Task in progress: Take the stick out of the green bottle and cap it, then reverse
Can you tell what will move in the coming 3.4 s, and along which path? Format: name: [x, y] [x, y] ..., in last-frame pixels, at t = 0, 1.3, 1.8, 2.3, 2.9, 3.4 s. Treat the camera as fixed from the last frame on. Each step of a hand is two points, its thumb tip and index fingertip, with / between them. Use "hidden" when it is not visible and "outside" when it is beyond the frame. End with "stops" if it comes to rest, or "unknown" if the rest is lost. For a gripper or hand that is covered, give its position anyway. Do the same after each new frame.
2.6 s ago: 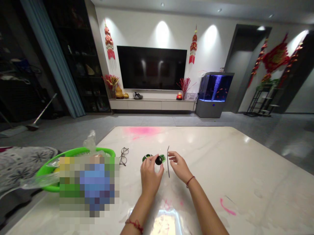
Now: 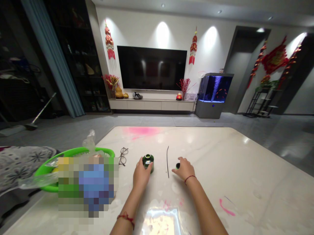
thin white stick: hidden hidden hidden [161, 164] [167, 161] [163, 157]
left hand: [150, 162]/[144, 157] [154, 163]/[147, 157] [154, 163]/[147, 157] [154, 164]/[148, 158] [156, 162]/[149, 155] [157, 162]/[157, 162]
right hand: [173, 170]/[177, 160] [166, 169]/[164, 171] [166, 168]/[164, 168] [168, 163]/[166, 161] [172, 151]/[173, 151] [173, 150]/[174, 150]

